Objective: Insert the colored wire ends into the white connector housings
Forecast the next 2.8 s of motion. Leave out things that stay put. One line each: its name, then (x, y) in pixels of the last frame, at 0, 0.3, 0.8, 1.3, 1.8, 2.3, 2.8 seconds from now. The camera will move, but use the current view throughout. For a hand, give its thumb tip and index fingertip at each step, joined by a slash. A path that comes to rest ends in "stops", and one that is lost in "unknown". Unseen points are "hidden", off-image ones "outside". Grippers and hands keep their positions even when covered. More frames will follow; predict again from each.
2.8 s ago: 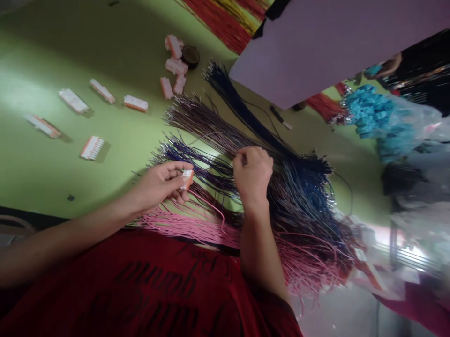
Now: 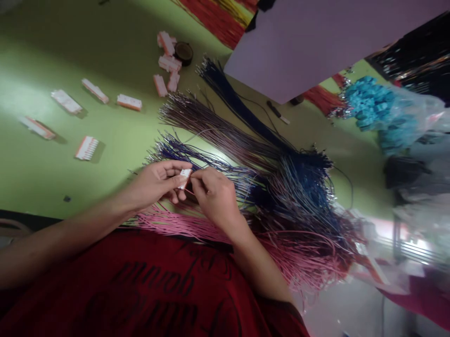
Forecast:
pink wire: (190, 191) (206, 195) (207, 195) (195, 190) (193, 190) stops
thin gray-brown wire: (191, 176) (201, 179) (201, 178) hidden hidden hidden hidden
thin gray-brown wire: hidden (238, 134) (225, 149) (199, 177) (195, 177) stops
right hand: (195, 176)/(188, 184) (245, 135)/(238, 134) (230, 153)/(222, 155) (207, 177)/(199, 187) (201, 179)/(195, 187) stops

